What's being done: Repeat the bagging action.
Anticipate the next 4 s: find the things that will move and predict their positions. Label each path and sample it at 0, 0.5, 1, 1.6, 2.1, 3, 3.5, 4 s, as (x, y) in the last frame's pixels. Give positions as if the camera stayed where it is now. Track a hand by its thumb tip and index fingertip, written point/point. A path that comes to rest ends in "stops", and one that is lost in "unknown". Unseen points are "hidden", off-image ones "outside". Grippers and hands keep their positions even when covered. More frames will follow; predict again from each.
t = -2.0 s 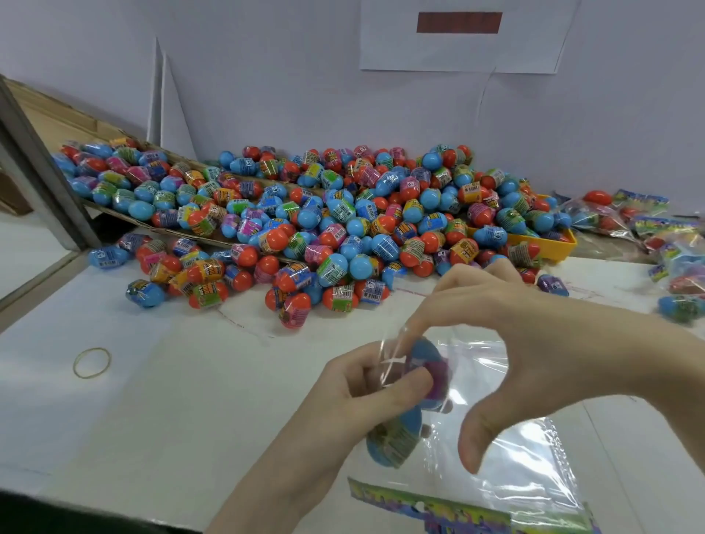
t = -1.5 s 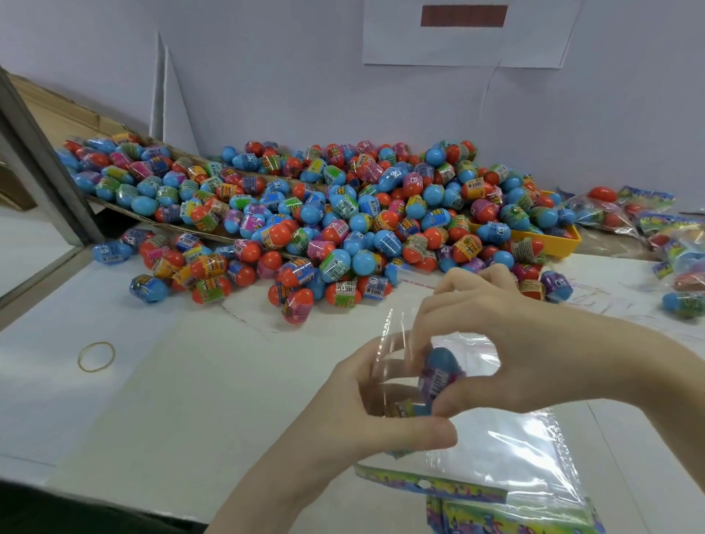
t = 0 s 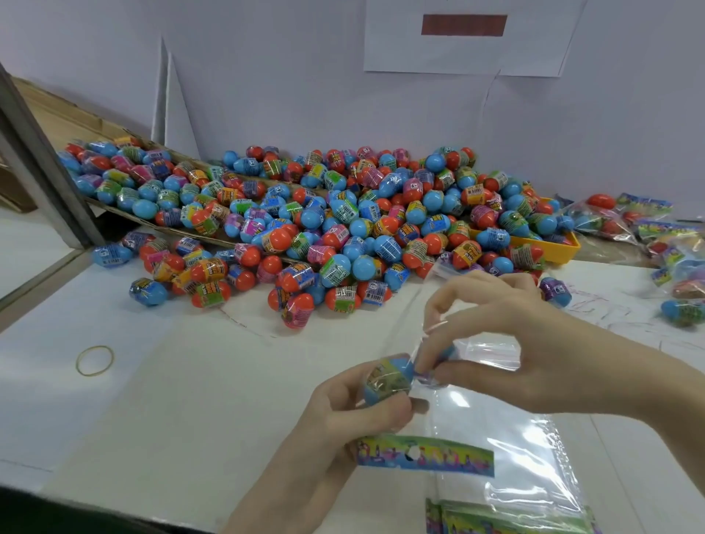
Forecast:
clear plastic bag with colorful header: (427, 391) (428, 422) (431, 428) (434, 411) (424, 433) (398, 365) (413, 364) (412, 367)
blue egg with green label: (388, 379) (400, 414) (410, 414) (409, 405) (418, 427) (379, 417) (392, 400) (390, 406)
blue egg with purple label: (436, 361) (449, 407) (462, 413) (457, 420) (465, 441) (420, 400) (437, 401) (427, 397)
left hand: (422, 430)/(427, 369) (433, 446)/(426, 384) (439, 453)/(444, 392) (444, 448)/(444, 400) (475, 454)/(476, 432) (440, 377)/(421, 349) (459, 400)/(434, 339) (472, 408)/(438, 325)
right hand: (422, 382)/(405, 378) (421, 359)/(428, 383) (424, 339)/(434, 361) (439, 329)/(443, 353) (434, 370)/(423, 369) (459, 236)/(472, 210) unknown

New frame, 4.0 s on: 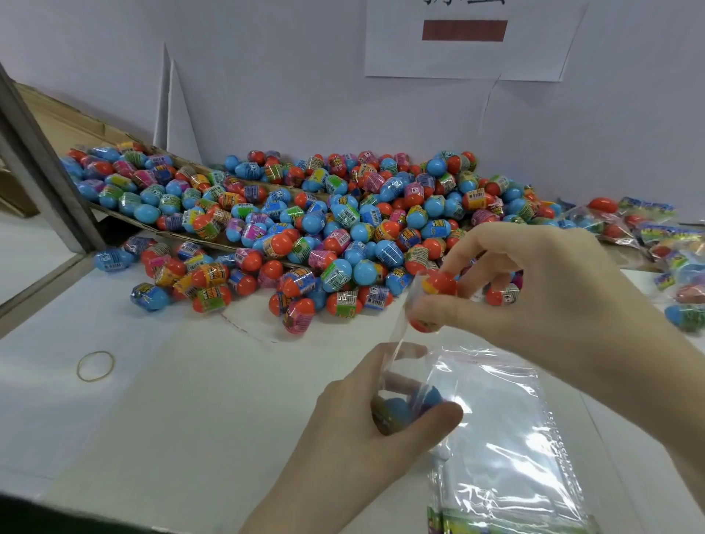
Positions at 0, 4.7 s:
left hand: (474, 417)/(440, 332) (445, 368)/(449, 330)

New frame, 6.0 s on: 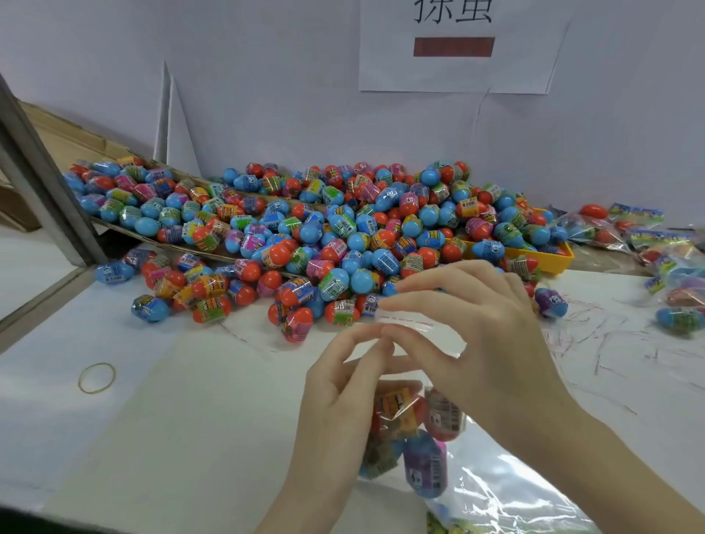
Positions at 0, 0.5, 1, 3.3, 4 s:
clear plastic bag with colorful header: (408, 418) (412, 419) (411, 421) (386, 392) (395, 394)
blue egg with green label: (379, 456) (385, 455) (387, 455) (367, 433) (373, 425)
blue egg with purple label: (425, 464) (417, 465) (416, 465) (411, 425) (412, 418)
red egg with orange label: (398, 411) (403, 417) (400, 418) (376, 402) (379, 380)
red egg with gray-green label: (444, 413) (441, 412) (433, 413) (418, 379) (423, 367)
left hand: (392, 329)/(411, 324) (393, 334)/(408, 317) (392, 333)/(412, 325) (335, 325)/(360, 323) (400, 395)/(387, 343)
right hand: (380, 318)/(377, 304) (389, 309)/(390, 292) (405, 306)/(406, 321) (571, 279)/(600, 205) (410, 365)/(399, 356)

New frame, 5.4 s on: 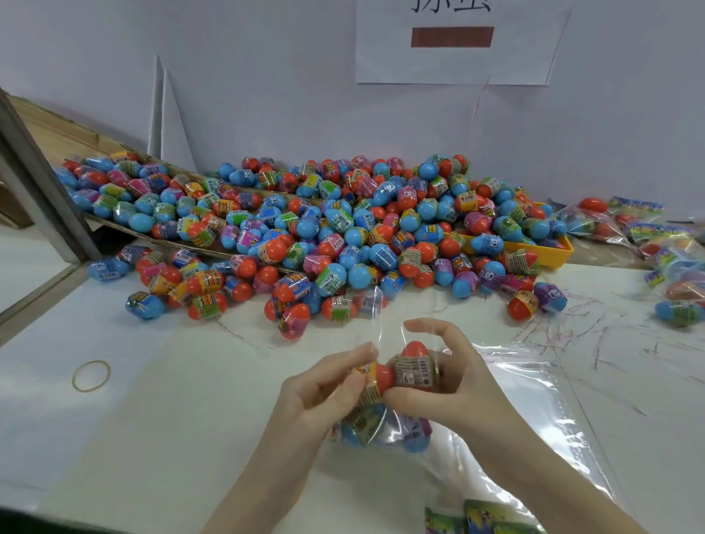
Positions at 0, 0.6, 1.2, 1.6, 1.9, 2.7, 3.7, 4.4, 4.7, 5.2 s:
clear plastic bag with colorful header: (391, 380) (399, 380) (391, 398) (391, 410) (392, 410) (391, 419) (387, 431) (381, 433) (381, 440) (381, 449)
blue egg with green label: (362, 424) (374, 421) (378, 441) (372, 441) (372, 444) (373, 455) (368, 468) (360, 468) (361, 476) (358, 484)
blue egg with purple label: (414, 431) (419, 420) (422, 435) (416, 431) (416, 436) (415, 442) (413, 455) (406, 457) (409, 466) (406, 477)
red egg with orange label: (369, 383) (380, 373) (373, 389) (370, 398) (370, 398) (370, 406) (369, 417) (360, 415) (363, 421) (363, 427)
red egg with gray-green label: (415, 369) (421, 361) (416, 372) (421, 383) (418, 385) (412, 387) (409, 400) (399, 401) (401, 407) (401, 418)
left hand: (361, 381)/(382, 344) (377, 400)/(377, 369) (390, 397)/(397, 373) (387, 374)/(397, 365) (371, 370)/(380, 355) (355, 373)/(370, 357) (332, 404)/(338, 392) (328, 390)/(343, 385) (351, 416)/(346, 389) (348, 423)/(348, 395)
right hand: (378, 407)/(392, 331) (390, 391)/(407, 321) (387, 407)/(392, 344) (417, 369)/(402, 356) (429, 365)/(401, 350) (439, 375)/(415, 359) (451, 393)/(437, 378) (436, 382)/(419, 390) (436, 383)/(409, 374) (394, 393)/(390, 363)

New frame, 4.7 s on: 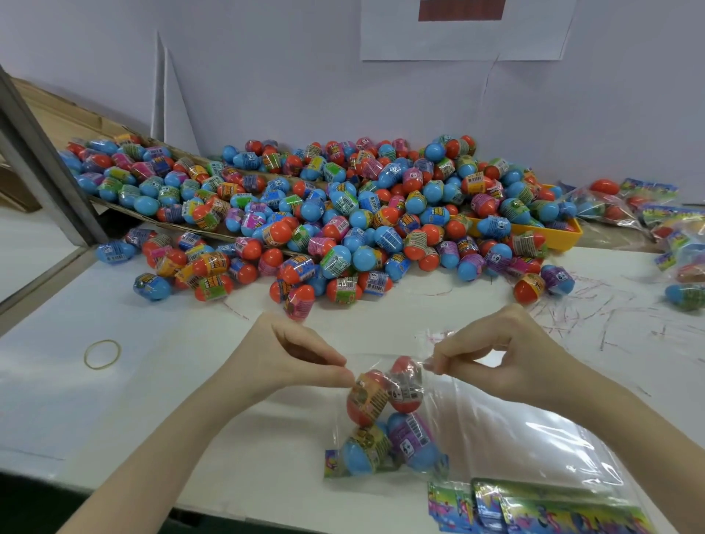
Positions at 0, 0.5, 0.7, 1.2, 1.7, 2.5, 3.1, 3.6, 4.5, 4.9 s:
clear plastic bag with colorful header: (386, 416) (385, 423) (382, 424) (395, 404) (461, 402) outside hidden hidden hidden hidden
blue egg with green label: (366, 449) (362, 456) (363, 458) (368, 438) (431, 437) hidden hidden hidden hidden hidden
blue egg with purple label: (413, 440) (410, 450) (410, 452) (419, 435) (494, 435) hidden hidden hidden hidden hidden
red egg with orange label: (368, 397) (368, 402) (365, 405) (370, 381) (429, 377) hidden hidden hidden hidden hidden
red egg with gray-green label: (405, 384) (405, 395) (408, 385) (414, 370) (478, 364) hidden hidden hidden hidden hidden
clear plastic bag with colorful header: (540, 440) (540, 440) (540, 440) (540, 440) (540, 440) (540, 440) (538, 434) (564, 368) (487, 292) (464, 374)
left hand: (355, 392)/(351, 367) (352, 399)/(353, 372) (346, 400)/(349, 374) (397, 371)/(393, 358) (463, 382)/(454, 406) (428, 356)/(420, 371) (476, 396)/(449, 340) (530, 338)/(543, 319) (475, 334)/(482, 315) (462, 306)/(444, 315)
right hand: (440, 362)/(413, 352) (398, 369)/(395, 341) (377, 416)/(373, 366) (415, 411)/(390, 359) (476, 387)/(455, 362) (619, 261)/(590, 251) (500, 387)/(505, 372) (608, 339)/(565, 224) (435, 405)/(463, 297) (463, 352)/(435, 356)

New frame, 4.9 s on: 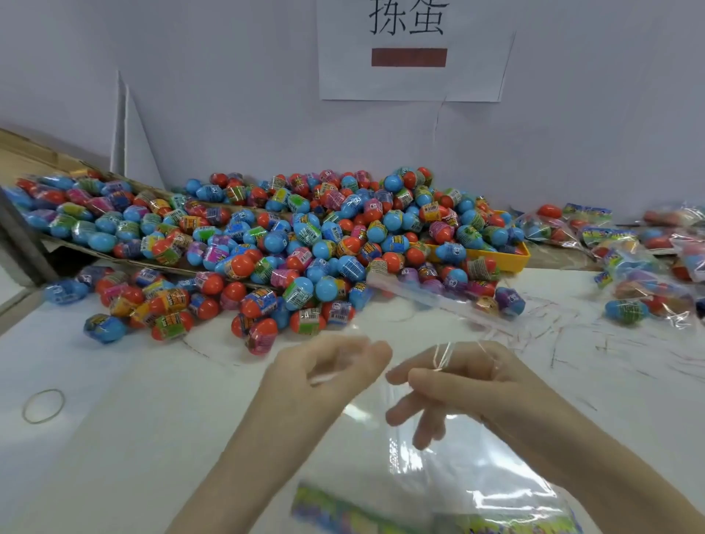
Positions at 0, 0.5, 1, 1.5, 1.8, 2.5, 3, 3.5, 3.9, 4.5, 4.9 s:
clear plastic bag with colorful header: (408, 407) (366, 391) (378, 394) (381, 399) (383, 413) (391, 422) (389, 444) (378, 418) (371, 396) (373, 375) (393, 380)
red egg with yellow-brown label: (485, 307) (484, 307) (461, 260) (426, 322) (417, 328) (406, 362) (373, 442) (371, 430) (364, 413) (367, 388) (373, 403)
blue egg with magenta label: (431, 290) (431, 290) (431, 290) (431, 290) (431, 290) (431, 290) (431, 290) (428, 289) (424, 288) (414, 286) (420, 312)
left hand: (405, 340)/(395, 347) (368, 358)/(371, 351) (383, 349)/(382, 339) (420, 385)/(415, 341) (426, 378)/(423, 345) (444, 400)/(440, 346) (434, 369)/(432, 355) (421, 419)/(409, 393) (407, 388)/(393, 363) (423, 408)/(400, 346) (423, 438)/(409, 360)
right hand: (410, 384)/(386, 389) (459, 312)/(475, 296) (463, 263)/(447, 240) (425, 330)/(405, 273) (422, 341)/(413, 277) (427, 384)/(410, 355) (402, 453)/(384, 374) (396, 311)/(402, 291) (447, 317)/(424, 289) (415, 304)/(402, 282) (427, 321)/(380, 290)

